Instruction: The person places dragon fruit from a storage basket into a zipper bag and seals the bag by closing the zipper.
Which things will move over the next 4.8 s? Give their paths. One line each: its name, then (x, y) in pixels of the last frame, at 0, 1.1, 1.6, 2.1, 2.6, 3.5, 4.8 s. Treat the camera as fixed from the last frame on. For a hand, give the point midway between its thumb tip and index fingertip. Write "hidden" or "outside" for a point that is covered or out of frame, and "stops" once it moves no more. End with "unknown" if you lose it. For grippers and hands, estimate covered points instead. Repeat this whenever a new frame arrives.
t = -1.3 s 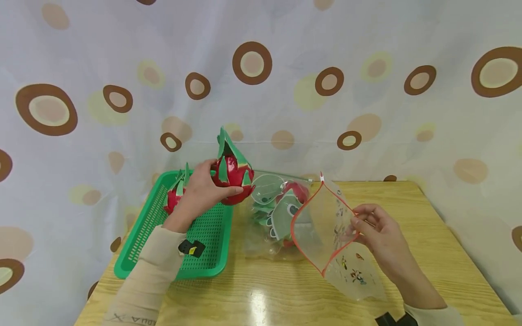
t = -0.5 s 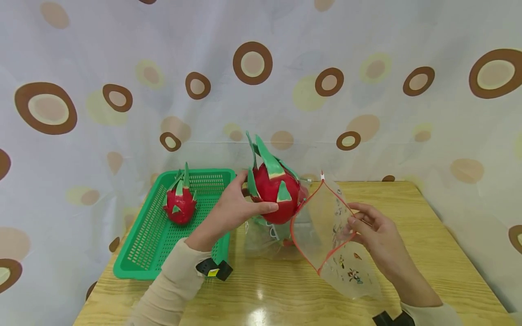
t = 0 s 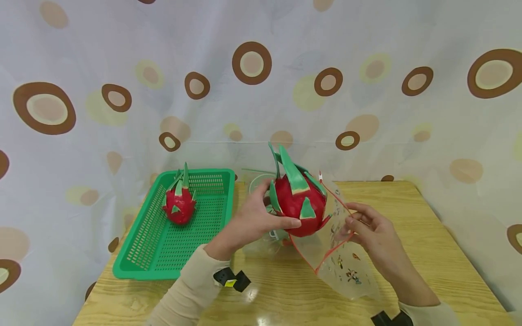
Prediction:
red dragon fruit: (299, 203) (315, 222) (313, 226) (312, 235) (317, 243) (334, 262) (329, 256)
left hand: (297, 197) (311, 216) (310, 218) (313, 225) (308, 218) (315, 210) (315, 201)
right hand: (347, 209) (347, 210) (349, 212) (348, 210) (353, 210) (383, 198) (385, 196)

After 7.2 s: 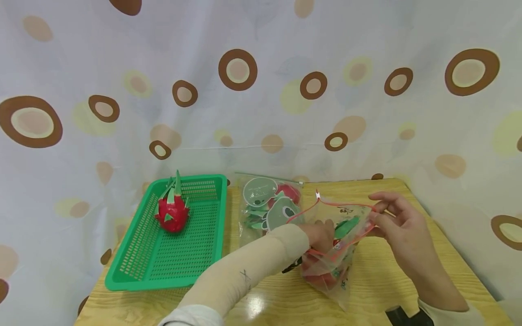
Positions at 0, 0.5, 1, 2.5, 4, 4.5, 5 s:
red dragon fruit: hidden hidden (340, 268) (329, 255) stops
red dragon fruit: (173, 213) (173, 213) (173, 213) (173, 213) (176, 213) (180, 216) (184, 217)
clear zipper bag with orange zip: (334, 249) (339, 249) (341, 253) (333, 240) (330, 236) stops
right hand: (371, 203) (376, 203) (382, 200) (375, 198) (367, 197) stops

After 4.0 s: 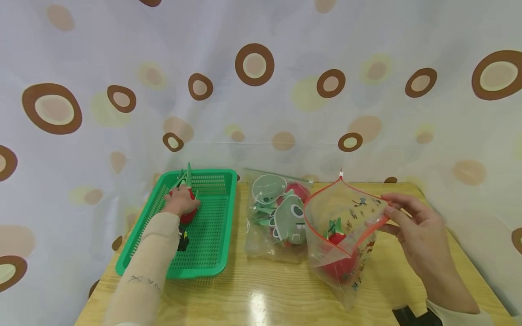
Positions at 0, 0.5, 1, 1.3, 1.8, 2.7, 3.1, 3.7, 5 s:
red dragon fruit: (187, 206) (190, 209) (195, 210) (198, 213) (199, 217) (198, 213) (203, 202) (222, 187) (275, 188)
left hand: (200, 193) (204, 197) (201, 201) (204, 201) (209, 203) (208, 202) (210, 189) (224, 174) (278, 174)

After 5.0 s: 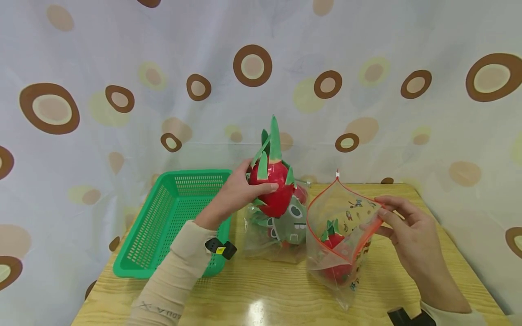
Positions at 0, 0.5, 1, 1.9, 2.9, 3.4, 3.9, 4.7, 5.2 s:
red dragon fruit: (272, 186) (293, 188) (315, 190) (337, 216) (326, 231) (317, 232) (317, 232) (327, 230) (328, 230)
left hand: (275, 173) (294, 174) (314, 175) (339, 199) (334, 212) (312, 199) (298, 205) (333, 209) (331, 220)
right hand: (377, 202) (376, 202) (374, 203) (375, 204) (378, 202) (379, 203) (387, 202) (389, 206) (386, 207)

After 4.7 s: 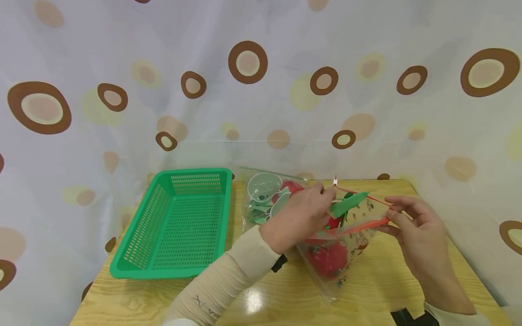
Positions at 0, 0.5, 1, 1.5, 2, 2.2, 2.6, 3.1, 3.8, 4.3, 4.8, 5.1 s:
red dragon fruit: (324, 227) (325, 227) (323, 232) (326, 232) (332, 236) (335, 233) (335, 242) (333, 238) (338, 244) (335, 243) stops
left hand: (330, 206) (329, 217) (330, 217) (336, 216) (342, 208) (338, 210) (331, 212) (339, 198) (352, 200) (351, 210) (337, 189) (337, 194)
right hand: (386, 203) (382, 203) (381, 205) (384, 205) (388, 205) (388, 204) (387, 204) (386, 203) (374, 199) (376, 193) stops

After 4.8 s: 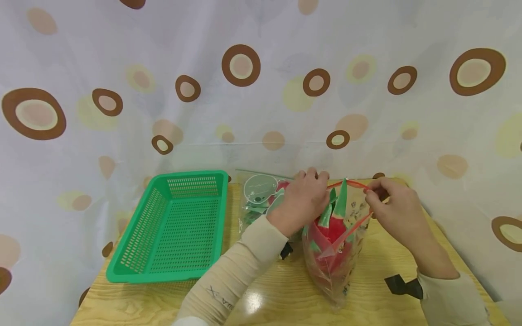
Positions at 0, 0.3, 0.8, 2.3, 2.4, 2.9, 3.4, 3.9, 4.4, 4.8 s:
red dragon fruit: (332, 271) (332, 271) (332, 258) (333, 260) (332, 261) (326, 273) (329, 275) (331, 263) (324, 264) (324, 267)
red dragon fruit: (329, 238) (330, 238) (326, 230) (333, 229) (333, 232) (321, 247) (321, 240) (324, 236) (323, 233) (324, 238)
clear zipper bag with orange zip: (334, 243) (336, 243) (337, 229) (340, 233) (339, 236) (332, 248) (331, 248) (334, 238) (337, 240) (338, 244)
left hand: (331, 189) (330, 194) (327, 182) (343, 215) (341, 215) (331, 231) (316, 202) (318, 199) (313, 237) (312, 229)
right hand: (368, 191) (367, 193) (380, 200) (377, 202) (377, 202) (376, 204) (380, 205) (380, 210) (378, 211) (381, 207)

